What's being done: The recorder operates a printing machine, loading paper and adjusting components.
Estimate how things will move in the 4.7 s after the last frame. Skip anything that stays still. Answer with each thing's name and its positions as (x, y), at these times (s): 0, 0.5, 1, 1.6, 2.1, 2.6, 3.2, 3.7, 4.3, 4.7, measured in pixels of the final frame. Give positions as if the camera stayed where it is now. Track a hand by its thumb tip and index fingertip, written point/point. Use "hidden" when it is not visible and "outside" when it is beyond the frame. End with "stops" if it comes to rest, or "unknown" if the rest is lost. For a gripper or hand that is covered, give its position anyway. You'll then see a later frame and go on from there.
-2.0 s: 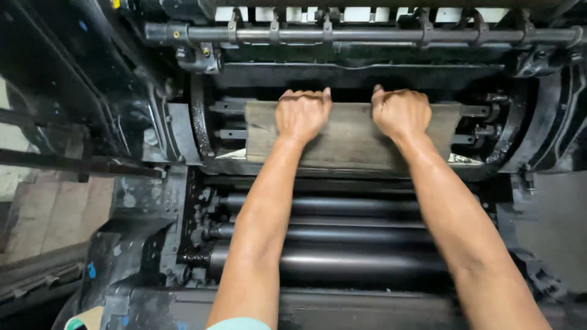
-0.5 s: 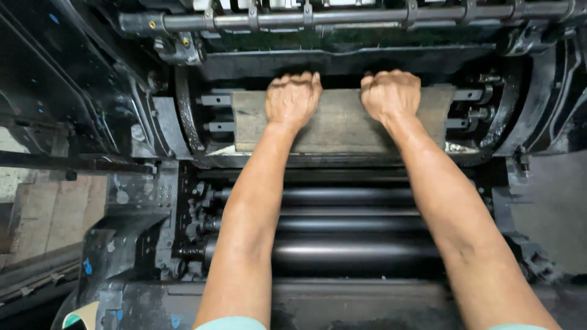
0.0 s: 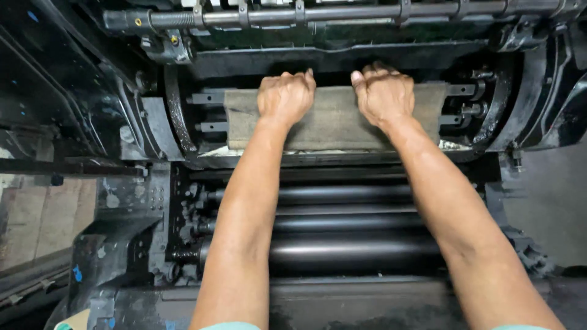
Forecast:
tan cloth sheet: (336, 117) (336, 113) (333, 110) (333, 113) (333, 111) (335, 104) (333, 100) (333, 98) (335, 96) (335, 92)
left hand: (311, 71)/(299, 90) (312, 73)/(300, 81) (306, 67)/(296, 86) (307, 71)/(297, 81) (307, 67)/(297, 76) (307, 66)/(297, 77) (306, 68)/(296, 80) (306, 62)/(294, 76) (306, 81)/(287, 83) (310, 83)/(290, 81)
right hand: (356, 73)/(367, 79) (358, 72)/(369, 82) (359, 63)/(367, 72) (356, 70)/(368, 77) (357, 67)/(366, 81) (357, 67)/(369, 76) (354, 71)/(365, 75) (360, 67)/(372, 80) (381, 67)/(388, 77) (388, 63)/(403, 82)

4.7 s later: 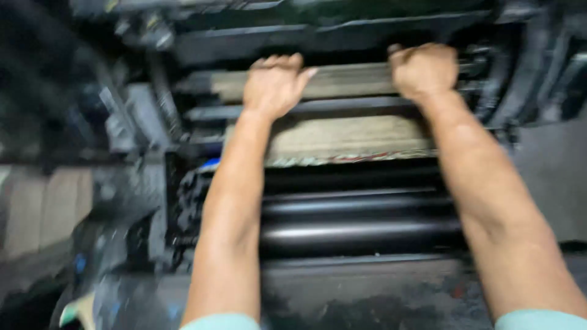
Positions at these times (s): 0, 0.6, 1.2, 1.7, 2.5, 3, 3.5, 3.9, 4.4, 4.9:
left hand: (314, 76)/(294, 75) (290, 88)/(290, 57) (287, 91)/(291, 56) (299, 83)/(291, 69) (297, 79)/(288, 57) (286, 87)/(280, 71) (289, 92)/(278, 78) (293, 89)/(283, 73) (290, 90)/(280, 73) (301, 85)/(283, 70)
right hand: (392, 53)/(407, 72) (401, 52)/(416, 74) (398, 51)/(415, 72) (394, 48)/(411, 69) (397, 46)/(413, 67) (404, 51)/(403, 55) (400, 84)/(403, 63) (377, 86)/(390, 70) (387, 83)/(392, 68) (379, 80)/(386, 65)

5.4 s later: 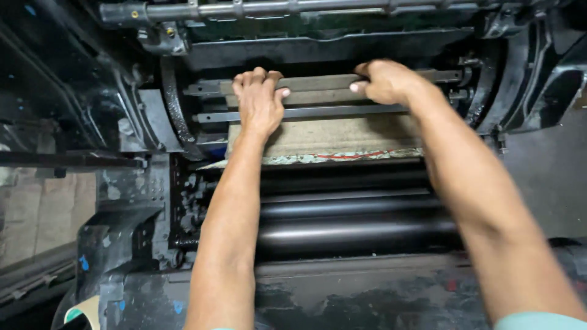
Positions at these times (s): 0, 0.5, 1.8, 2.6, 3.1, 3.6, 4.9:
tan cloth sheet: (328, 90) (329, 89) (330, 89) (328, 87) (315, 94) (317, 87) (321, 85)
left hand: (286, 90)/(281, 77) (285, 93)/(287, 74) (319, 85)/(309, 80) (315, 92)/(309, 74) (305, 97)/(296, 86) (306, 95)/(297, 83) (314, 95)/(304, 80)
right hand: (354, 89)/(360, 70) (352, 93)/(356, 74) (345, 88)/(346, 67) (337, 90)/(345, 72) (323, 96)/(332, 78) (332, 95)/(348, 82) (329, 94)/(344, 77)

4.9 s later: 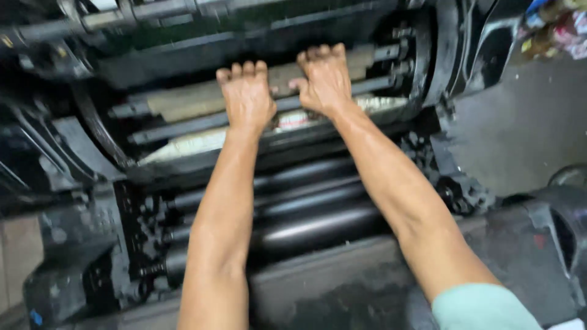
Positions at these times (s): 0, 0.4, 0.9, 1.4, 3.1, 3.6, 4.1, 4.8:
tan cloth sheet: (280, 81) (281, 83) (276, 89) (280, 95) hidden (282, 95) (267, 93) (261, 93)
bent metal rod tool: hidden hidden hidden hidden hidden outside (563, 184) (383, 65)
right hand: (290, 89)/(302, 70) (290, 87)/(304, 68) (338, 71)/(333, 60) (379, 60)/(384, 63) outside outside (569, 216)/(568, 198) (388, 69)/(394, 72)

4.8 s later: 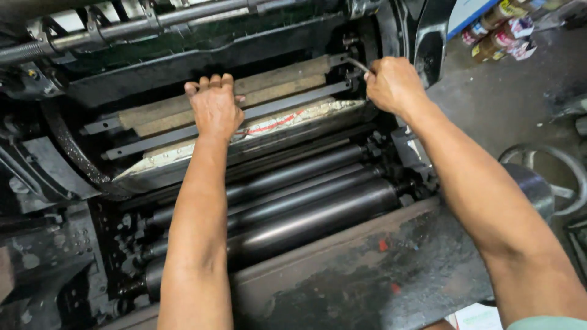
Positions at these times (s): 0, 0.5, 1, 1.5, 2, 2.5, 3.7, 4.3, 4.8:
tan cloth sheet: (246, 91) (241, 89) (243, 89) (238, 84) (240, 90) (236, 89) (210, 58) stops
bent metal rod tool: (363, 69) (354, 69) (352, 79) (344, 74) (347, 80) (360, 178) (139, 85) (123, 81) (128, 80)
square metal tension bar: (234, 87) (229, 87) (232, 86) (227, 82) (230, 84) (228, 85) (239, 62) (229, 55) (232, 51)
left hand: (240, 95)/(229, 84) (240, 96)/(228, 83) (238, 92)/(225, 77) (239, 92)/(227, 79) (240, 95)/(228, 82) (238, 90)/(227, 75) (185, 198)/(176, 198) (177, 196)/(179, 197) (171, 195)/(175, 199)
right hand: (367, 73)/(373, 75) (357, 72)/(366, 74) (350, 77)/(354, 82) (346, 83)/(351, 91) (345, 86)/(351, 88) (364, 198)/(363, 199) (141, 93)/(157, 101) (118, 88)/(133, 97) (125, 93)/(133, 92)

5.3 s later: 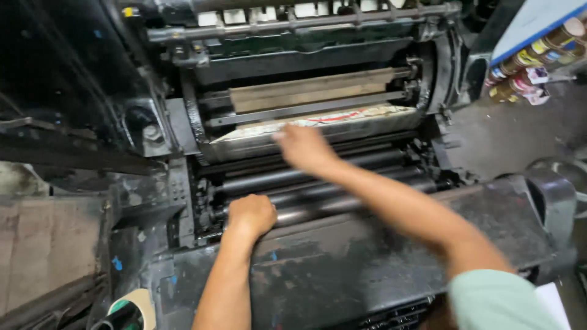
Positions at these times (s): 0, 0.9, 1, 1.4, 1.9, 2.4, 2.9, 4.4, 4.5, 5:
bent metal rod tool: (306, 95) (425, 75) (423, 74) (410, 67) (412, 74) (415, 80) (419, 94) (245, 100) (244, 97) (236, 94)
square metal tension bar: (310, 85) (311, 92) (311, 92) (308, 93) (312, 93) (310, 90) (316, 94) (325, 88) (328, 86) (327, 81)
left hand: (269, 208)/(262, 213) (273, 208)/(264, 216) (274, 208)/(264, 216) (275, 207)/(265, 216) (275, 204)/(266, 210) (271, 210)/(263, 215) (273, 204)/(266, 209) (282, 200)/(281, 200) stops
right hand: (275, 134)/(284, 139) (429, 79)/(432, 78) (428, 78)/(436, 77) (425, 68)/(426, 71) (417, 87)/(419, 86) (416, 83)/(433, 92) (415, 87)/(420, 94) (243, 103)/(250, 112) (239, 99)/(248, 108) (231, 97)/(238, 104)

